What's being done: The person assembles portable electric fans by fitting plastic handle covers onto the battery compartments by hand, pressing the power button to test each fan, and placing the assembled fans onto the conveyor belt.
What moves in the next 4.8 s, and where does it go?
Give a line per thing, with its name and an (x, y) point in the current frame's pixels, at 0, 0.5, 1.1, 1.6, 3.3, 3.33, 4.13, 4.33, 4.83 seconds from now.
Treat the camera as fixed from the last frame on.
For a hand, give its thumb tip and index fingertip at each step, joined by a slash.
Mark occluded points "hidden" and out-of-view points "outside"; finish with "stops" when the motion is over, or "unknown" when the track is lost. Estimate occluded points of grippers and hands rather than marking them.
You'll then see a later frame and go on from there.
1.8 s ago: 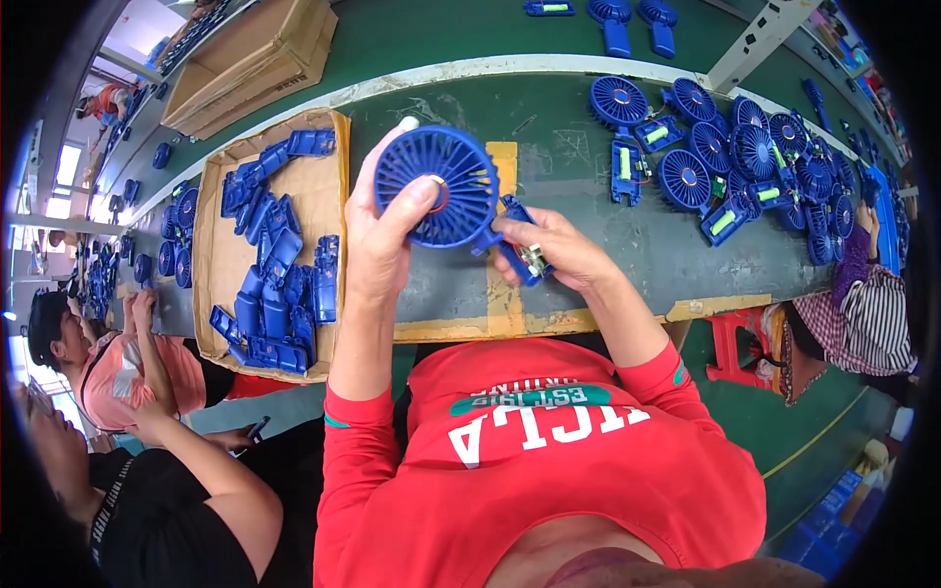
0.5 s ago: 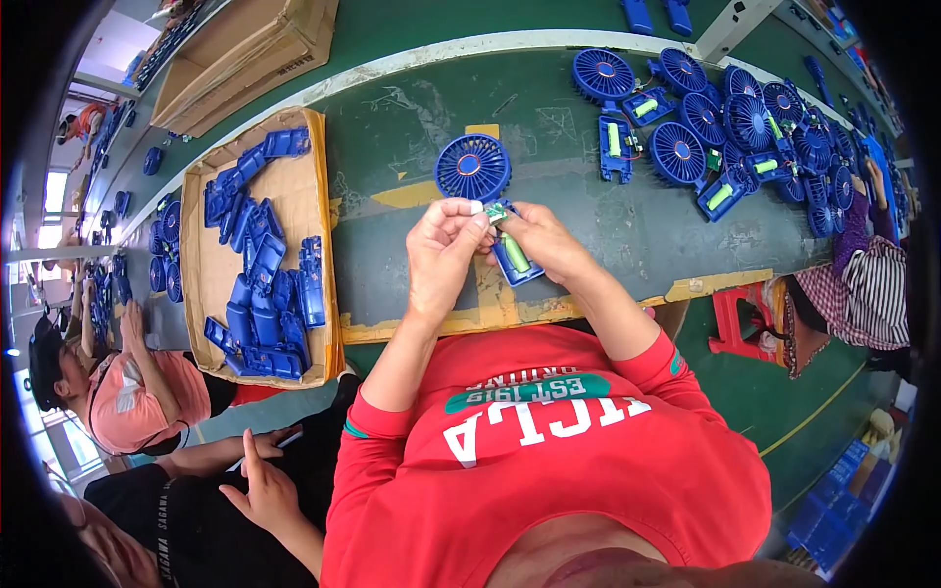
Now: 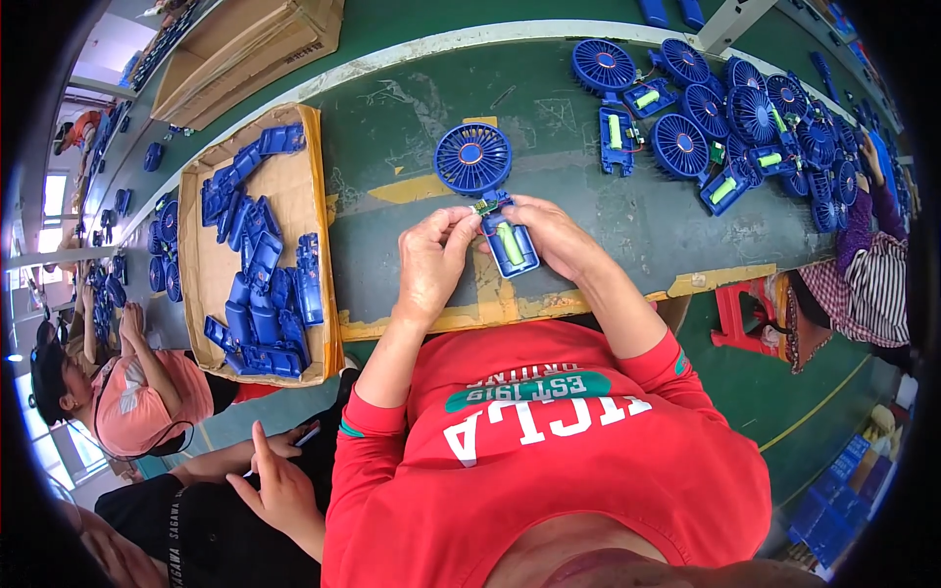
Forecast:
left hand: (473, 222)/(473, 214) (473, 217)/(470, 219) (476, 217)/(471, 219) (478, 222)/(484, 208) (482, 231)/(495, 194) (482, 228)/(493, 193) (493, 235)/(490, 233) (453, 265)/(454, 251) (266, 238)/(239, 219)

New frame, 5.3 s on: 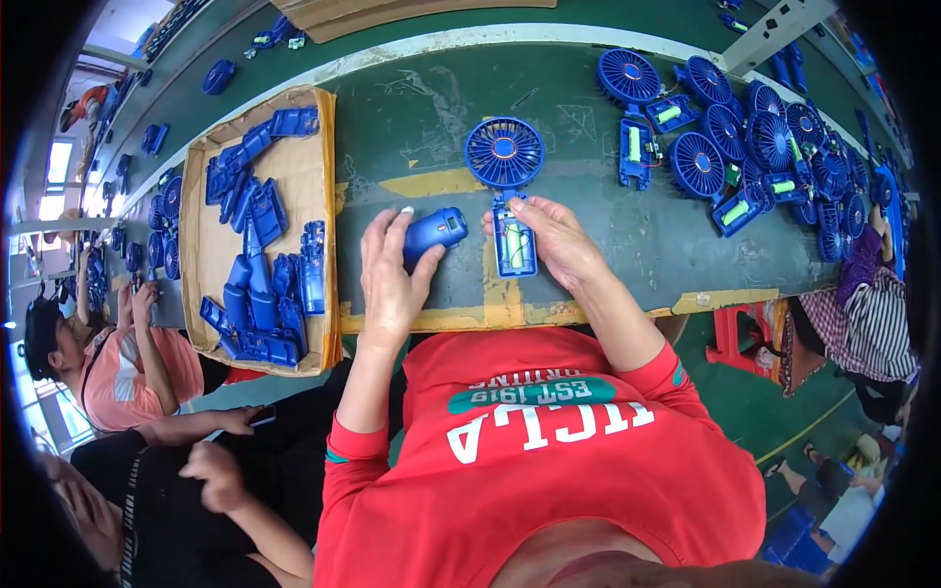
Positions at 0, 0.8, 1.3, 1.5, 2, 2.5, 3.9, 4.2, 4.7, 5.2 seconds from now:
blue handheld fan: (507, 190) (511, 189) (511, 186) (514, 185) (511, 186) (514, 189) (498, 189) (498, 191) (503, 190) (530, 196)
blue plastic handle cover: (434, 232) (441, 232) (439, 236) (441, 236) (437, 234) (440, 240) (499, 238) (498, 240) (504, 240) (514, 249)
left hand: (434, 251)/(401, 214) (442, 265)/(417, 240) (446, 262)/(419, 241) (451, 262)/(424, 239) (448, 260)/(422, 236) (451, 266)/(421, 243) (513, 264)/(468, 219) (513, 266)/(469, 220) (519, 266)/(476, 226) (525, 273)/(511, 266)
right hand: (514, 201)/(501, 207) (518, 203)/(505, 208) (521, 199)/(508, 203) (523, 197)/(508, 201) (522, 194)/(507, 199) (523, 199)/(510, 201) (519, 238)/(489, 202) (506, 234)/(486, 205) (508, 218)/(494, 203) (523, 234)/(508, 204)

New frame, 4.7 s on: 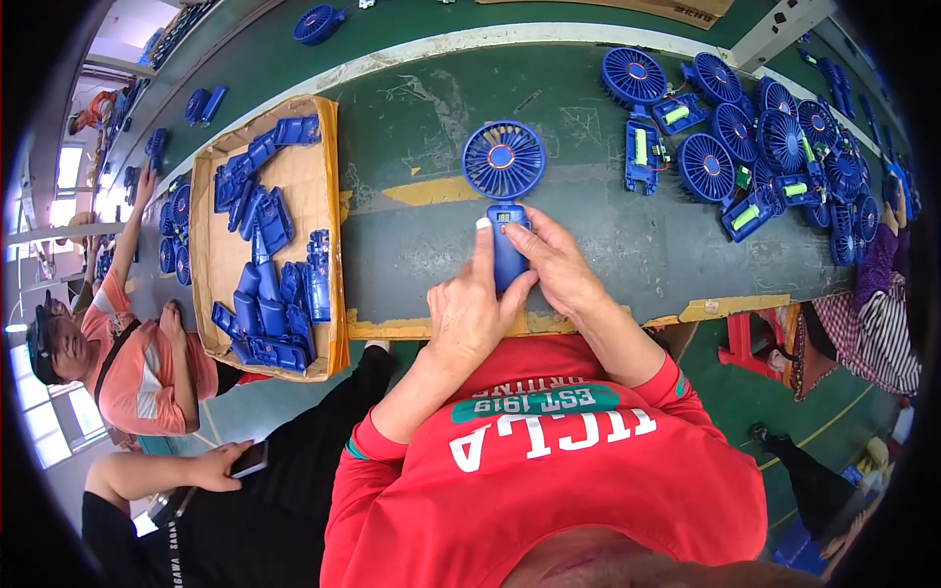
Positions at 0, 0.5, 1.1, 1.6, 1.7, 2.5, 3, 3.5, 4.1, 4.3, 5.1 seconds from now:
blue handheld fan: (504, 198) (532, 205) (530, 193) outside outside outside stops
blue plastic handle cover: (507, 248) (516, 260) (516, 244) (311, 32) (294, 28) (201, 127) stops
blue handheld fan: (319, 24) (319, 24) (319, 24) (319, 24) (319, 24) outside outside (808, 212) (571, 291) (526, 305) (534, 223)
left hand: (523, 275)/(479, 235) (527, 284)/(515, 275) (521, 267)/(525, 265) (330, 41)/(313, 45) (303, 39)/(284, 40) outside (400, 12)/(386, 6) (436, 62)/(425, 17) (416, 109)/(436, 100) (382, 131)/(408, 124) (519, 167)/(502, 143)
right hand: (511, 227)/(498, 211) (523, 247)/(509, 214) (519, 226)/(512, 204) (526, 202)/(521, 194) (524, 201)/(518, 196) (518, 213)/(514, 203) (517, 206)/(511, 200) (559, 193)/(584, 138) (521, 246)/(503, 256) (502, 253)/(484, 268) (536, 255)/(524, 252)

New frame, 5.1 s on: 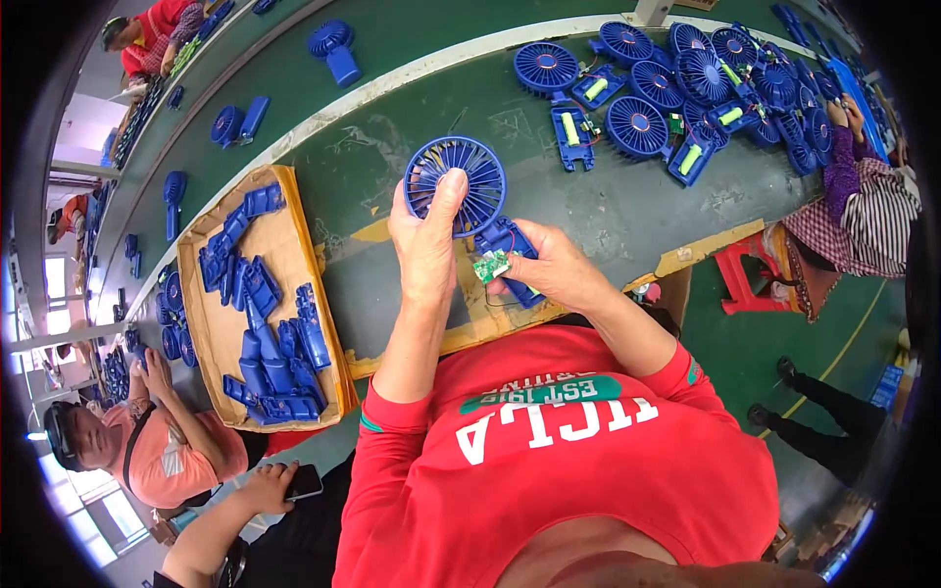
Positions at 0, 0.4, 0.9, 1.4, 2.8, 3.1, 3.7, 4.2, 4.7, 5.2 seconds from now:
blue handheld fan: (476, 218) (489, 215) (495, 209) (508, 191) (552, 189) (552, 189) (552, 189) (552, 189) (532, 205) (536, 201)
left hand: (456, 176)/(440, 161) (453, 192)/(428, 171) (491, 243)/(486, 224) (418, 246)/(406, 232) (541, 411)/(513, 425) unknown
right hand: (496, 251)/(486, 252) (498, 231)/(491, 243) (499, 222)/(492, 232) (531, 206)/(525, 187) (518, 245)/(503, 224) (560, 243)/(542, 227) (543, 246)/(526, 235) (550, 250)/(543, 234) (554, 255)/(554, 250) (552, 253)/(557, 245)

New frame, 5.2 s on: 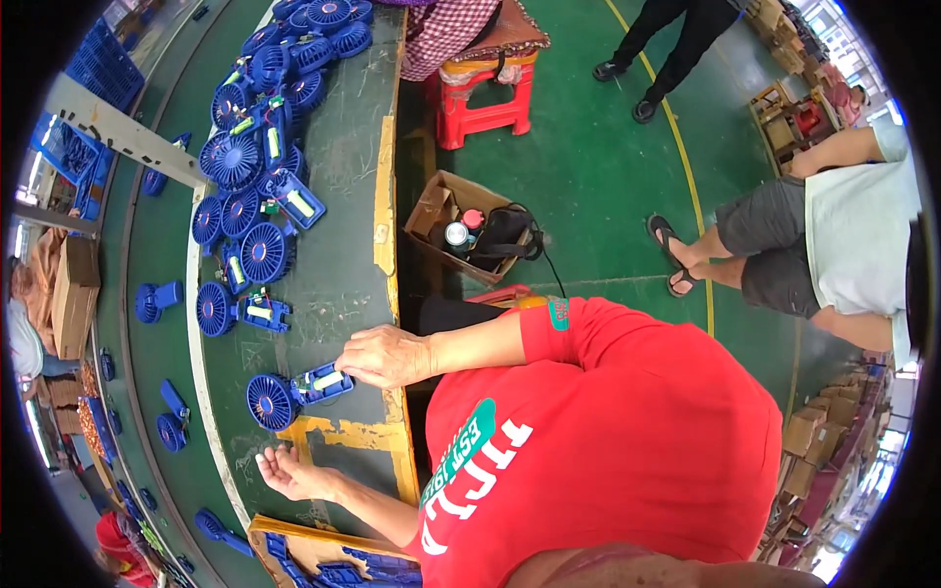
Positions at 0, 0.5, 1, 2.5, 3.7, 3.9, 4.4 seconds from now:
left hand: (277, 453)/(261, 455) (264, 442)/(249, 443) (261, 451)/(251, 451) (269, 440)/(263, 443) (342, 403)/(317, 398) (340, 402)/(321, 396) (335, 412)/(329, 413)
right hand: (354, 375)/(348, 368) (351, 384)/(345, 380) (357, 375)/(351, 374) (337, 362)/(332, 360) (345, 394)/(326, 388) (348, 395)/(327, 390) (319, 375)/(326, 388)

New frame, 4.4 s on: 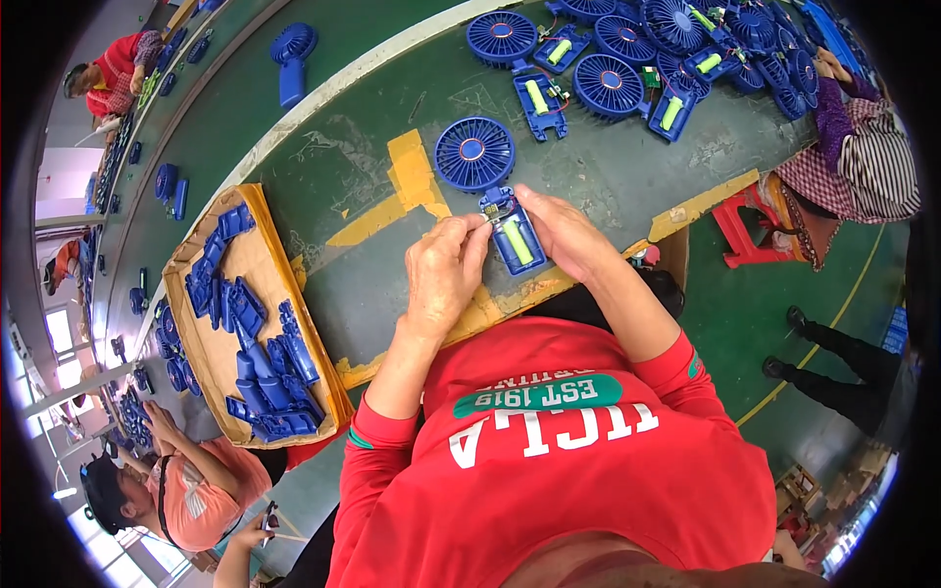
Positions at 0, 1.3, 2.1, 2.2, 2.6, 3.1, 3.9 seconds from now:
left hand: (484, 229)/(478, 222) (484, 221)/(490, 201) (487, 231)/(502, 208) (486, 228)/(500, 207) (488, 222)/(495, 195) (487, 221)/(491, 193) (494, 234)/(482, 215)
right hand: (516, 193)/(495, 203) (506, 213)/(487, 208) (519, 201)/(495, 204) (520, 200)/(498, 205) (516, 207)/(496, 209) (521, 203)/(500, 206) (507, 201)/(496, 208)

